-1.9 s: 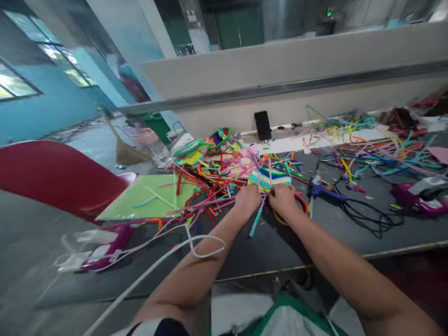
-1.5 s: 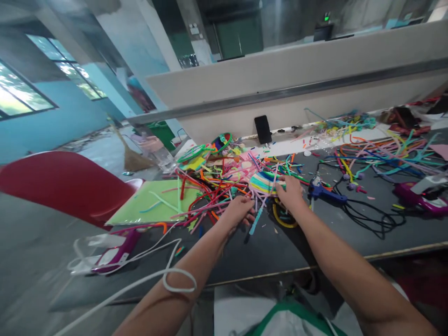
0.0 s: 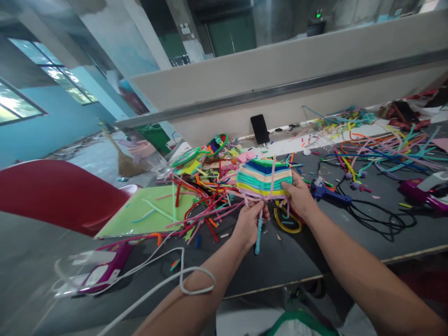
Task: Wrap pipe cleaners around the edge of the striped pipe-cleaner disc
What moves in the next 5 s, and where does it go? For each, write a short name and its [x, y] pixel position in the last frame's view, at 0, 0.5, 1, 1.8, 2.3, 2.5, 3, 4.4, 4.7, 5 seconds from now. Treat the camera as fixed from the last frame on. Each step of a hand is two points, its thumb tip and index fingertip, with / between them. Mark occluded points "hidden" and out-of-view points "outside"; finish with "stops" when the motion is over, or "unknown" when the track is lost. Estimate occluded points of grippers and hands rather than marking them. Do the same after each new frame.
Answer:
striped pipe-cleaner disc with blue handle: [264, 179] [262, 181] [253, 180] [250, 180] [246, 179] [245, 179] [244, 179] [239, 180] [241, 179] [246, 177]
left hand: [267, 202]/[265, 206] [265, 200]/[264, 203] [260, 199]/[259, 202] [255, 198]/[256, 202] [252, 197]/[253, 201] [252, 197]/[253, 200] [251, 196]/[252, 199] [249, 195]/[249, 198] [251, 196]/[251, 197] [254, 200]/[256, 199]
right hand: [282, 182]/[282, 170] [279, 185]/[278, 171] [274, 191]/[274, 184] [274, 190]/[276, 193] [274, 190]/[276, 193] [273, 190]/[276, 192] [272, 190]/[276, 191] [270, 189]/[269, 188] [266, 193]/[265, 193] [264, 198]/[263, 195]

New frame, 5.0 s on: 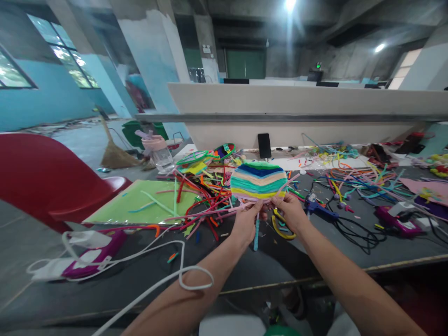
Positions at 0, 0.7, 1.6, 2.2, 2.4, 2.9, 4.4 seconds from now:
striped pipe-cleaner disc with blue handle: [258, 181] [290, 235] [281, 268] outside outside outside outside
left hand: [263, 201]/[263, 202] [292, 280]/[282, 282] [286, 327]/[302, 309] outside/[323, 332] outside/[322, 329] [320, 329]/[314, 319] outside/[329, 332]
right hand: [272, 200]/[271, 198] [321, 278]/[320, 268] [316, 270]/[311, 266] outside outside outside [349, 335]/outside

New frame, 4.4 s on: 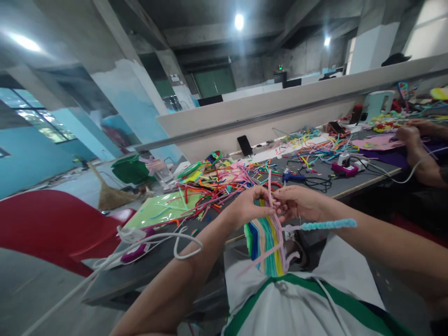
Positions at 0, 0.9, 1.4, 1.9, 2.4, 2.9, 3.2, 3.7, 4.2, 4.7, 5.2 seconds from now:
striped pipe-cleaner disc with blue handle: [265, 241] [276, 218] [287, 231] [288, 245] [289, 249] [291, 253] [283, 256] [277, 254] [276, 254] stops
left hand: [276, 212]/[270, 201] [273, 190]/[264, 191] [280, 206]/[287, 199] [284, 219]/[289, 219] [284, 222]/[287, 226] [288, 227]/[292, 231] [284, 232]/[293, 236] [283, 235]/[287, 233] [283, 227]/[279, 231] [283, 223]/[282, 226] [283, 221]/[278, 227]
right hand: [274, 196]/[273, 201] [286, 204]/[285, 200] [295, 209]/[296, 209] [294, 223]/[293, 224] [296, 230]/[296, 230] [300, 234]/[294, 234] [293, 242]/[297, 246] [293, 244]/[296, 247] [289, 242]/[294, 246] [289, 241]/[296, 245] [287, 242]/[292, 245]

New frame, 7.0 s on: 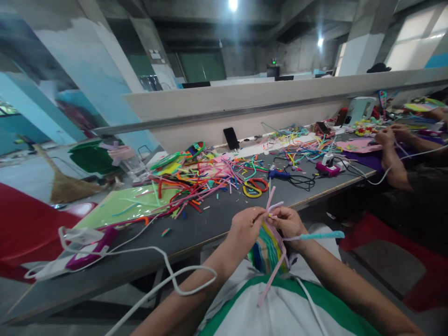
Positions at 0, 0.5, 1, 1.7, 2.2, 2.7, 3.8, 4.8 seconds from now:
striped pipe-cleaner disc with blue handle: [266, 248] [269, 249] [269, 247] [272, 242] [270, 247] [269, 250] [259, 235] [255, 251]
left hand: [264, 214]/[268, 215] [264, 216]/[268, 215] [264, 215]/[269, 213] [268, 215]/[269, 217] [266, 214]/[267, 217] [265, 214]/[266, 217] [257, 206]/[259, 209] [262, 226]/[268, 228]
right hand: [267, 221]/[270, 218] [268, 221]/[270, 218] [268, 219]/[271, 217] [269, 217]/[273, 217] [272, 214]/[273, 215] [273, 225]/[271, 221] [265, 215]/[267, 216] [273, 202]/[272, 210]

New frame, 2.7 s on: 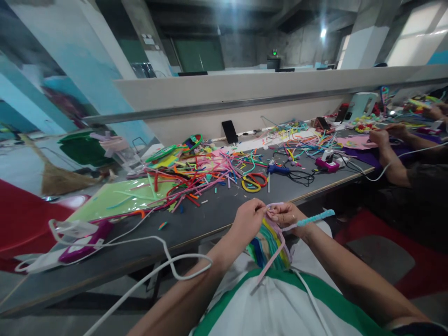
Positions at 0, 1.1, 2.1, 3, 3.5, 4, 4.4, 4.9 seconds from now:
striped pipe-cleaner disc with blue handle: [268, 244] [258, 229] [254, 245] [255, 247] [256, 246] [265, 249] [254, 235] [255, 226]
left hand: [264, 208]/[266, 212] [256, 201]/[259, 203] [261, 220]/[268, 223] [263, 223]/[269, 225] [265, 224]/[269, 225] [270, 226]/[273, 228] [269, 212]/[270, 207] [251, 201]/[258, 199]
right hand: [272, 219]/[270, 215] [264, 210]/[266, 210] [274, 196]/[272, 205] [273, 230]/[271, 222] [275, 213]/[279, 217] [268, 233]/[270, 234] [272, 217]/[273, 216] [279, 211]/[281, 214]

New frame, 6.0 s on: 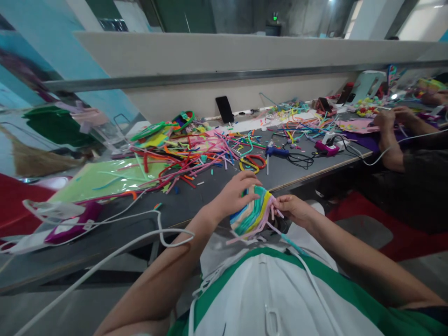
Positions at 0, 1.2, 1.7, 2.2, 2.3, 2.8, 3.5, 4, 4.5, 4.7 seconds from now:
striped pipe-cleaner disc with blue handle: [251, 214] [250, 218] [245, 221] [242, 214] [241, 209] [255, 160] [248, 174] [262, 164] [262, 166] [263, 167]
left hand: [260, 196]/[264, 187] [268, 192]/[273, 181] [251, 192]/[253, 194] [252, 186]/[254, 187] [255, 182]/[256, 183] [223, 166]/[227, 156] [234, 185]/[235, 178] [261, 201]/[261, 195] stops
right hand: [274, 203]/[274, 210] [273, 209]/[276, 216] [271, 206]/[272, 212] [275, 204]/[268, 205] [273, 198]/[266, 198] [274, 175]/[270, 173] [270, 174]/[261, 179] [283, 169]/[273, 170] [272, 195]/[269, 194] [276, 199]/[275, 198]

